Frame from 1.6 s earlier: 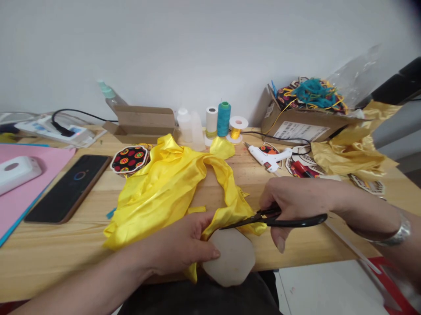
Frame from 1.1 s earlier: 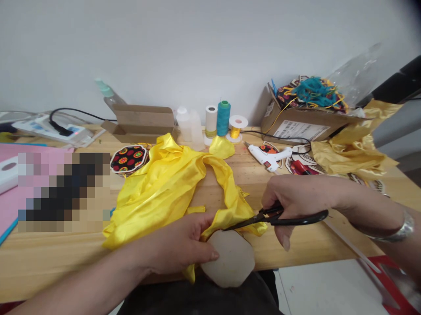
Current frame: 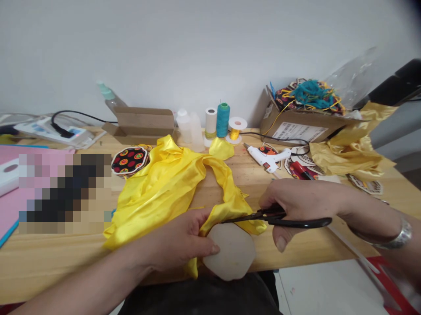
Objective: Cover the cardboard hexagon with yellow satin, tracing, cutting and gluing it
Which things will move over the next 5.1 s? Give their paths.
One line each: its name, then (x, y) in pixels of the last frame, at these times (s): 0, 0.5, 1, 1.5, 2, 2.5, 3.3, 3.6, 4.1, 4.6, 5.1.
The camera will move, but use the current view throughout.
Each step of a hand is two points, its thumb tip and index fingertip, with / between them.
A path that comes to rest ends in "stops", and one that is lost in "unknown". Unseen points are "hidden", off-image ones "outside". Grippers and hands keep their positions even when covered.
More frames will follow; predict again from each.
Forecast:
cardboard hexagon: (230, 251) (230, 253) (230, 254) (229, 256) (224, 249) (208, 223) (208, 224) (213, 229) (215, 233) (215, 232) (216, 226)
black scissors: (270, 217) (267, 219) (266, 219) (266, 221) (280, 219) (277, 198) (280, 189) stops
large yellow satin cloth: (168, 187) (167, 188) (168, 188) (168, 188) (167, 187) (169, 173) (171, 169) (172, 170) (169, 172) stops
left hand: (223, 256)/(240, 218) (219, 259)/(240, 216) (219, 258)/(240, 217) (218, 259)/(242, 219) (215, 254)/(236, 219) (204, 224)/(218, 194) (205, 224)/(224, 191) (207, 231)/(230, 194) (209, 233)/(232, 202) (208, 231)/(230, 198) (211, 224)/(228, 194)
right hand: (276, 253)/(284, 228) (270, 250)/(283, 229) (270, 248)/(286, 224) (264, 239)/(283, 222) (281, 245)/(298, 225) (280, 205)/(287, 206) (240, 201)/(239, 213) (230, 186)/(234, 200) (215, 224)/(206, 219) (213, 224)/(204, 222) (214, 219)/(212, 221)

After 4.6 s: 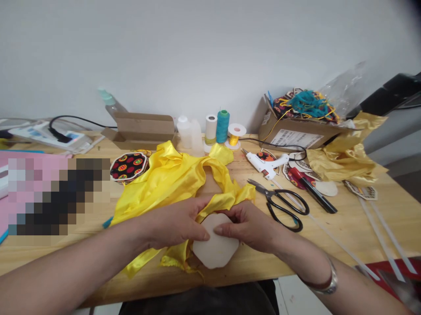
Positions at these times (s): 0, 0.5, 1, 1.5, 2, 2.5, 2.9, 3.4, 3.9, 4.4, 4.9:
cardboard hexagon: (216, 241) (217, 234) (229, 216) (233, 204) (228, 210) (225, 220) (223, 221) (218, 220) (216, 222) (217, 225) (223, 235)
black scissors: (277, 199) (277, 199) (277, 199) (277, 199) (277, 199) (277, 199) (277, 199) (277, 196) (286, 211) (305, 241) (290, 231)
large yellow satin cloth: (168, 182) (169, 181) (169, 182) (169, 193) (161, 199) stops
left hand: (210, 240)/(230, 205) (212, 232)/(229, 201) (205, 224)/(207, 229) (137, 181)/(136, 171) (228, 207)/(238, 206) (230, 210)/(231, 199) (229, 212)/(231, 205) (227, 212)/(227, 204) (224, 214)/(223, 204) (225, 217)/(224, 207) (233, 227)/(231, 212)
right hand: (214, 232)/(205, 230) (215, 227)/(212, 229) (228, 206)/(225, 207) (233, 194)/(229, 194) (229, 198)/(224, 198) (226, 208)/(220, 206) (224, 209)/(220, 211) (281, 207)/(277, 194) unknown

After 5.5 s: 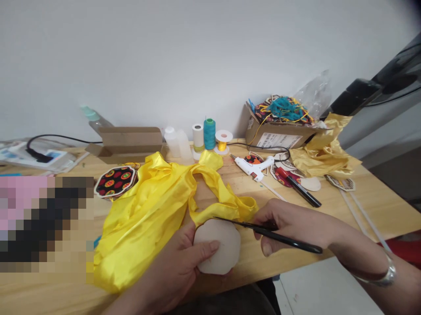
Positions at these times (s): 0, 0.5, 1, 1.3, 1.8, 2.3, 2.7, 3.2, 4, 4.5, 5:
cardboard hexagon: (217, 246) (218, 249) (219, 253) (219, 254) (220, 258) (220, 266) (219, 270) (220, 272) (222, 274) stops
black scissors: (267, 231) (267, 232) (268, 233) (267, 234) (263, 234) (263, 236) (261, 237) (261, 237) (260, 240) (261, 243) (257, 244)
left hand: (224, 238)/(224, 222) (224, 242)/(225, 229) (224, 248)/(225, 236) (225, 250)/(226, 235) (226, 256)/(228, 236) (226, 268)/(230, 252) (223, 272)/(229, 256) (223, 275)/(232, 258) (224, 275)/(234, 255) (225, 278)/(237, 252) (225, 275)/(233, 256)
right hand: (257, 256)/(267, 250) (260, 253)/(274, 252) (270, 266)/(274, 247) (268, 269)/(271, 248) (263, 264)/(279, 256) (274, 273)/(285, 242) (270, 269)/(286, 249) (272, 271)/(287, 249) (269, 271)/(285, 249) (273, 278)/(285, 242) (265, 276)/(282, 252)

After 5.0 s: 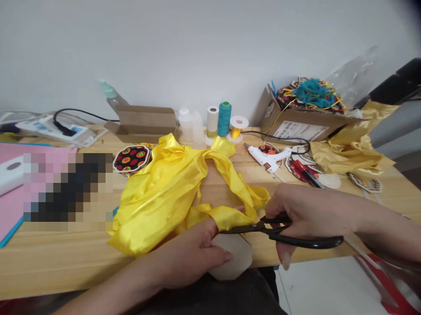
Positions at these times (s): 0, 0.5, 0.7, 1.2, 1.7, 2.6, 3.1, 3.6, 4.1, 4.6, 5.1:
cardboard hexagon: (230, 255) (229, 255) (229, 256) (229, 257) (228, 256) (217, 212) (224, 219) (237, 240) (246, 238) (289, 207) (277, 212)
black scissors: (272, 229) (274, 229) (273, 228) (269, 230) (277, 229) (260, 175) stops
large yellow satin cloth: (166, 190) (166, 190) (165, 190) (165, 190) (166, 190) (160, 184) (161, 184) (164, 179) (164, 178) (196, 195) (178, 181)
small yellow satin piece: hidden hidden hidden hidden hidden hidden hidden (225, 213) (228, 219) (270, 193) (260, 196)
left hand: (233, 255)/(240, 239) (232, 255)/(240, 234) (231, 254)/(241, 232) (230, 258)/(236, 240) (230, 254)/(230, 240) (220, 199)/(221, 190) (217, 195)/(226, 199) (211, 193)/(214, 205) (204, 188)/(209, 192) (201, 212)/(194, 185) (188, 201)/(197, 184)
right hand: (275, 261)/(295, 241) (284, 267)/(297, 235) (282, 270)/(297, 236) (273, 263)/(293, 239) (285, 261)/(302, 243) (228, 214)/(225, 204) (232, 213)/(237, 220) (247, 231)/(243, 233) (255, 228)/(251, 232) (296, 202)/(291, 207) (286, 205)/(281, 212)

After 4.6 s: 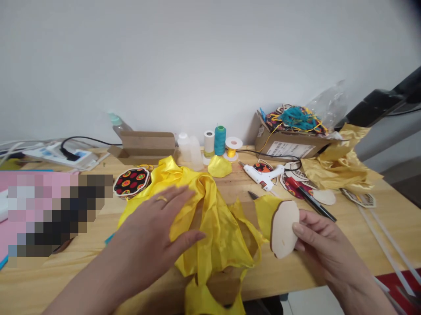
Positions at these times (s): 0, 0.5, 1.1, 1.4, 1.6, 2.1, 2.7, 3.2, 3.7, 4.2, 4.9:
cardboard hexagon: (285, 229) (274, 235) (275, 233) (274, 235) (273, 234) (273, 233) (271, 231) (269, 232) (268, 231) (259, 223) (226, 214)
large yellow satin cloth: (194, 219) (177, 203) (181, 229) (180, 221) (179, 223) (172, 226) (171, 214) (189, 188) (185, 180) (173, 178) (173, 178)
small yellow satin piece: (266, 214) (257, 217) (256, 217) (256, 218) (254, 217) (255, 216) (253, 215) (250, 216) (249, 216) (242, 208) (208, 203)
left hand: (199, 237)/(192, 208) (186, 224)/(195, 205) (184, 205)/(174, 183) (175, 205)/(170, 193) (161, 207)/(166, 197) (189, 260)/(197, 233) (163, 208)/(153, 186) (183, 195)/(180, 177) (170, 182)/(179, 175) (187, 195)/(183, 156) (221, 210)/(230, 201)
right hand: (290, 224)/(287, 229) (281, 227)/(278, 234) (281, 227)/(278, 234) (281, 228)/(278, 234) (280, 227)/(277, 234) (280, 226)/(277, 233) (279, 225)/(275, 228) (275, 225)/(272, 229) (274, 225)/(272, 230) (266, 219)/(264, 223) (233, 210)/(238, 216)

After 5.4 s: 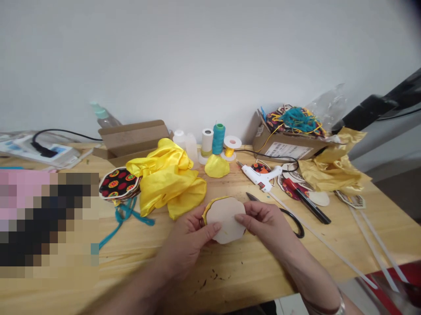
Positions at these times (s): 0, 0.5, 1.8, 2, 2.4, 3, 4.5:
small yellow satin piece: (207, 208) (208, 213) (243, 215) (242, 214) (228, 208) stops
left hand: (226, 221)/(228, 204) (229, 224)/(228, 211) (225, 226)/(224, 214) (227, 226)/(225, 213) (229, 226)/(228, 213) (228, 224)/(229, 210) (226, 225)/(230, 215)
right hand: (234, 215)/(235, 220) (236, 219)/(238, 222) (243, 243)/(241, 238) (240, 237)/(246, 244) (245, 224)/(240, 229) (244, 219)/(243, 228) (242, 224)/(241, 226)

